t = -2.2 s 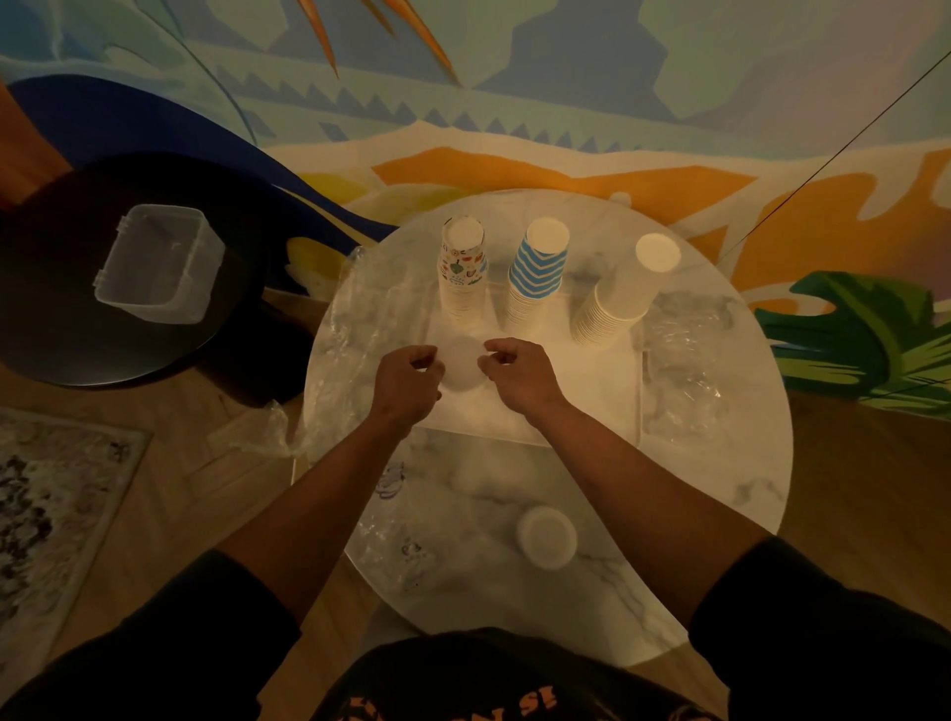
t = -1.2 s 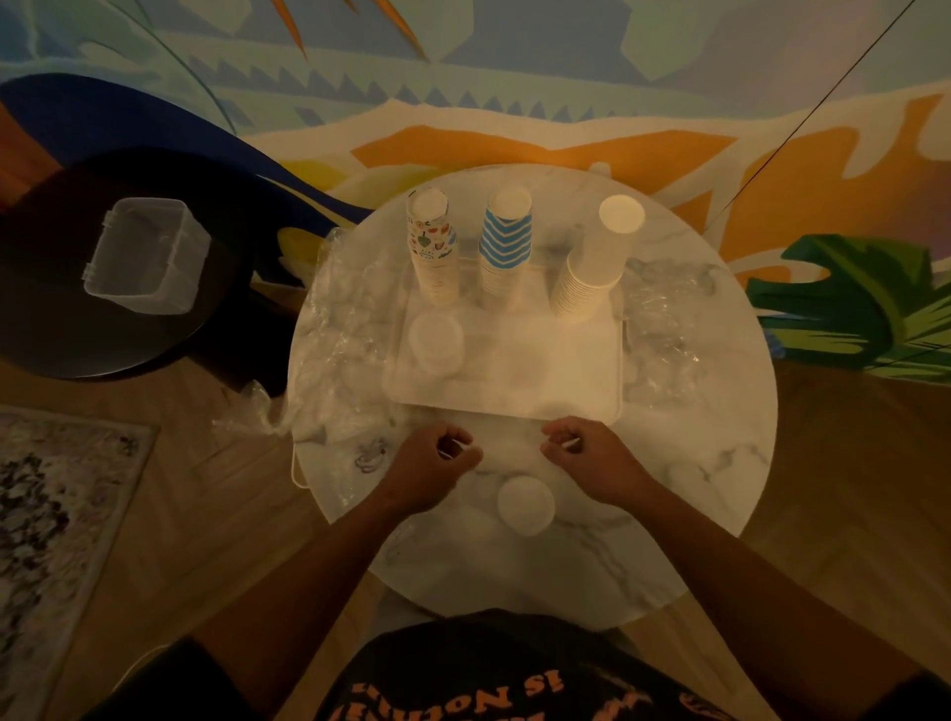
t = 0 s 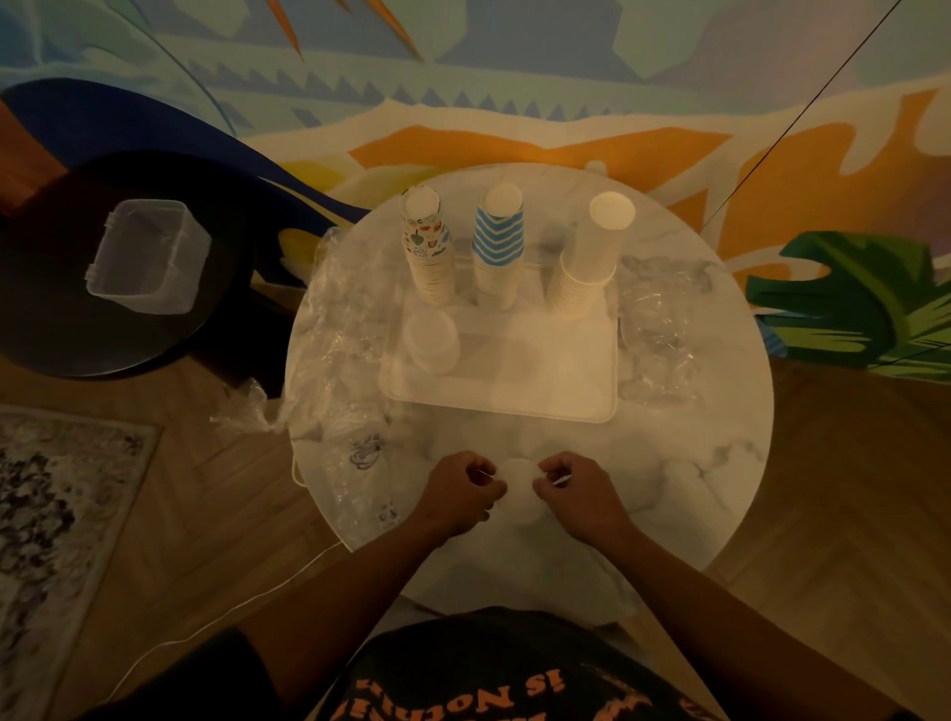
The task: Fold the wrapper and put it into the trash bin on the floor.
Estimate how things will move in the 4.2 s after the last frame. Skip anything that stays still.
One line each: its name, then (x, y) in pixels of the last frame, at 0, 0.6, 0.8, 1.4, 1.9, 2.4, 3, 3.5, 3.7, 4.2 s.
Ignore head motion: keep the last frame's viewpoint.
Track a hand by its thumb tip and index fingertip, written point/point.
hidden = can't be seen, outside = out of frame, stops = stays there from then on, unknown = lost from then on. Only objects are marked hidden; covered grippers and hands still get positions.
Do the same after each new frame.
translucent plastic cup lid: (517, 483) (487, 420) (463, 379) (429, 332) stops
left hand: (503, 483)/(492, 476) (461, 411)/(461, 399) (435, 373)/(435, 356) (402, 332)/(403, 313) (404, 330)/(403, 311) (401, 345)/(389, 331) (494, 480)/(483, 466) (506, 495)/(490, 481) (502, 491)/(487, 479) (502, 489)/(486, 482)
right hand: (535, 480)/(540, 469) (513, 418)/(512, 403) (489, 374)/(489, 359) (450, 322)/(452, 313) (452, 318)/(453, 309) (482, 335)/(477, 327) (533, 466)/(533, 454) (530, 492)/(537, 478) stops

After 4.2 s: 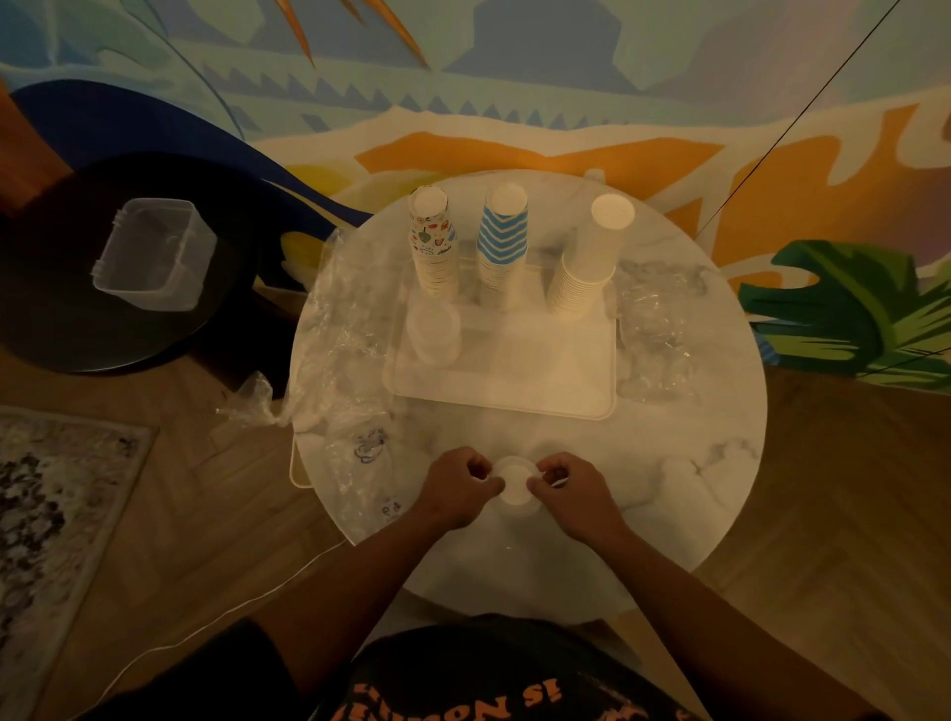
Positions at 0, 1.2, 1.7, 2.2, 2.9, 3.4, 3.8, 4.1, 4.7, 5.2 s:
translucent plastic cup lid: (516, 480) (445, 332) (434, 319) stops
translucent plastic cup lid: hidden (515, 486) (515, 486) (515, 486) (515, 486) (515, 486) (513, 486) (511, 483) (509, 452) (483, 383)
left hand: (505, 482)/(489, 475) (415, 331)/(413, 313) (404, 314)/(401, 299) (407, 313)/(405, 303) (418, 353)/(411, 346) (485, 440)/(475, 430) (498, 479)/(486, 461) (492, 485)/(490, 465) (491, 451)/(488, 437) (458, 377)/(456, 363)
right hand: (529, 482)/(537, 472) (469, 334)/(471, 315) (456, 317)/(459, 301) (454, 317)/(458, 304) (496, 359)/(493, 347) (536, 445)/(536, 433) (528, 484)/(535, 469) (524, 489)/(531, 470) (527, 453)/(529, 439) (506, 380)/(507, 365)

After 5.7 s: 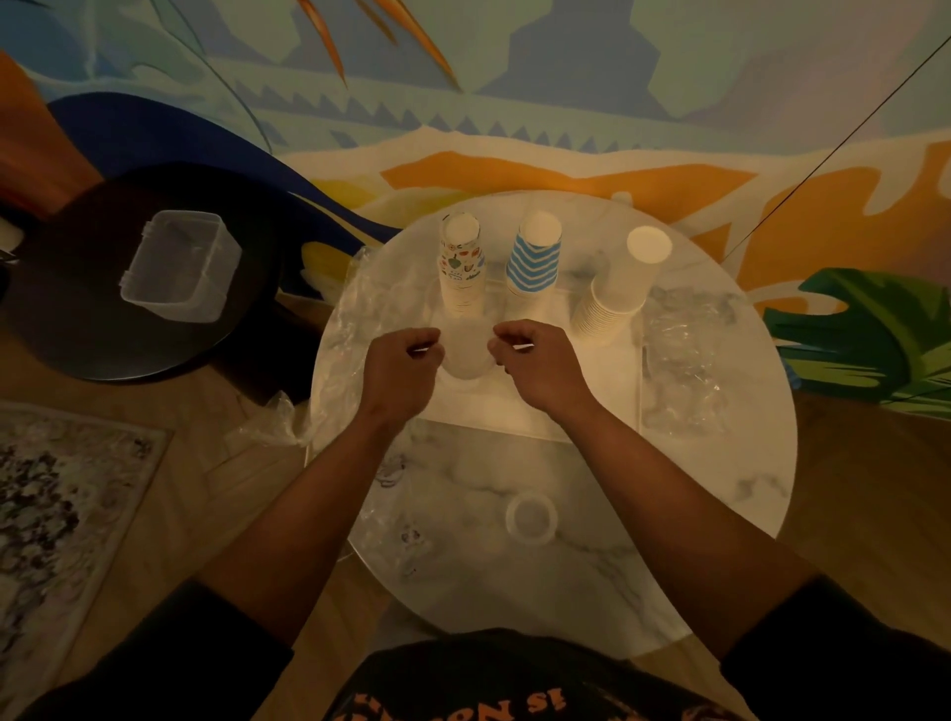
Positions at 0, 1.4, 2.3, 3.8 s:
left hand: (434, 344)/(434, 328) (428, 330)/(430, 322) (464, 424)/(461, 429) (499, 503)/(497, 493)
right hand: (493, 340)/(494, 331) (483, 330)/(481, 331) (537, 421)/(534, 413) (540, 502)/(537, 511)

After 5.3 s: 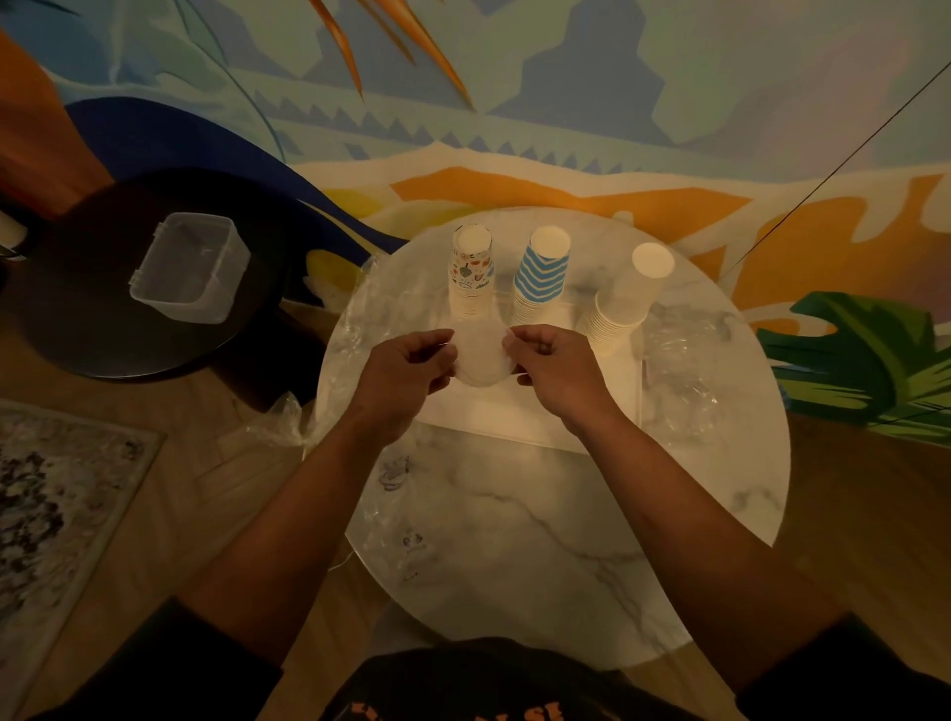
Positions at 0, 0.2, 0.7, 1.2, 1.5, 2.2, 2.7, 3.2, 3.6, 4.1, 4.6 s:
left hand: (450, 350)/(452, 332) (444, 354)/(447, 341) (446, 340)/(453, 333) (439, 331)/(453, 325) (448, 335)/(447, 319) (447, 333)/(439, 321) (442, 334)/(438, 322) (442, 338)/(440, 330) (441, 336)/(437, 327) (437, 341)/(428, 340) (482, 383)/(484, 376)
right hand: (509, 338)/(506, 335) (515, 338)/(511, 335) (512, 336)/(511, 331) (493, 327)/(498, 322) (491, 325)/(498, 321) (486, 332)/(490, 331) (485, 329)/(489, 330) (488, 336)/(487, 336) (486, 337)/(492, 332) (516, 339)/(519, 331) (626, 371)/(627, 358)

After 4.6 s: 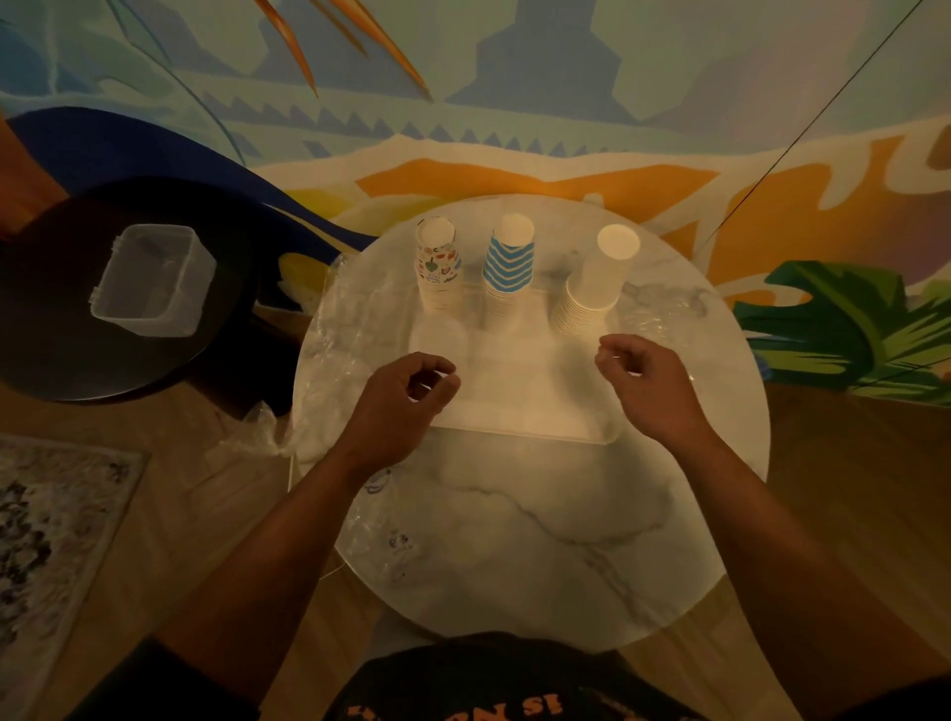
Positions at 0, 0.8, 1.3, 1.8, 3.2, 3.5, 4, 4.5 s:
clear plastic wrapper: (658, 327) (658, 327) (680, 356) (567, 400) (486, 397) (480, 396) (522, 423) (517, 452)
left hand: (453, 379)/(455, 372) (540, 390)/(541, 384) (554, 380)/(555, 374) (547, 352)/(535, 361) (394, 355)/(394, 348) (379, 362)/(376, 352) (499, 435)/(486, 360) (525, 437)/(505, 423)
right hand: (600, 356)/(600, 342) (656, 401)/(673, 378) (697, 370)/(703, 347) (628, 425)/(620, 394) (526, 450)/(550, 393) (564, 438)/(573, 372) (602, 411)/(565, 373) (564, 354)/(574, 378)

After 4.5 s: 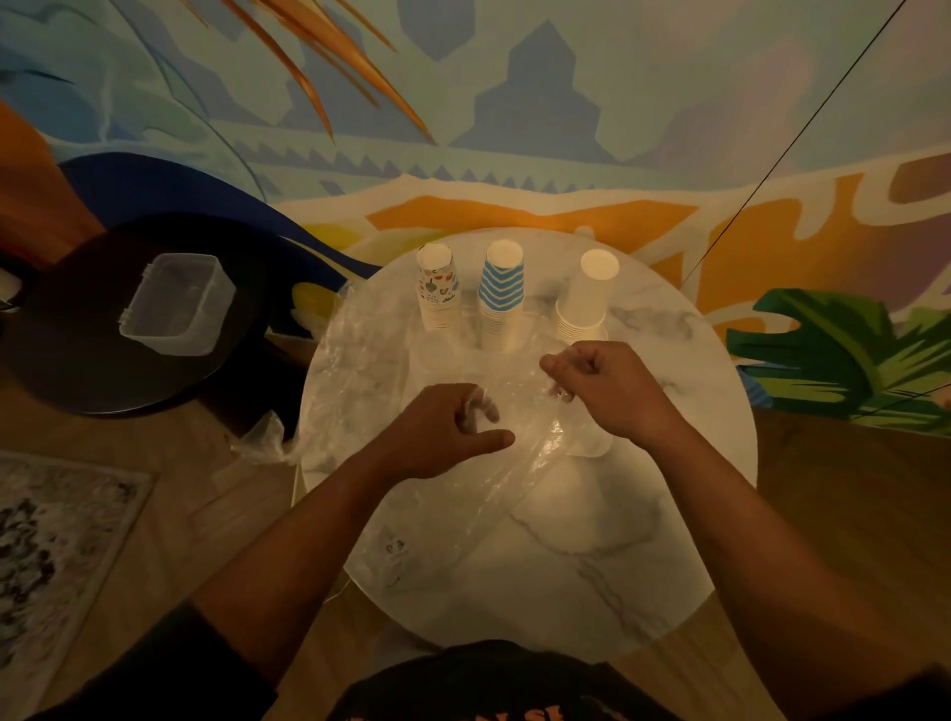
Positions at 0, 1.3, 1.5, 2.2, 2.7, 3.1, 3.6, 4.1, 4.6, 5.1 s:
clear plastic wrapper: (502, 450) (500, 391) (504, 382) (511, 412) (513, 426) (528, 474) (521, 501) (513, 512) (476, 480) (476, 480)
left hand: (509, 435)/(492, 423) (465, 379)/(467, 350) (472, 392)/(475, 337) (477, 371)/(475, 355) (490, 432)/(471, 397) (483, 487)/(471, 481) (497, 501)/(489, 481) (495, 548)/(487, 483) (430, 449)/(422, 413) (337, 400)/(317, 378)
right hand: (543, 359)/(553, 381) (523, 413)/(532, 363) (533, 401)/(545, 348) (514, 412)/(520, 396) (541, 415)/(559, 389) (551, 481)/(588, 427) (543, 505)/(555, 470) (524, 545)/(536, 494) (498, 502)/(508, 453) (365, 478)/(365, 430)

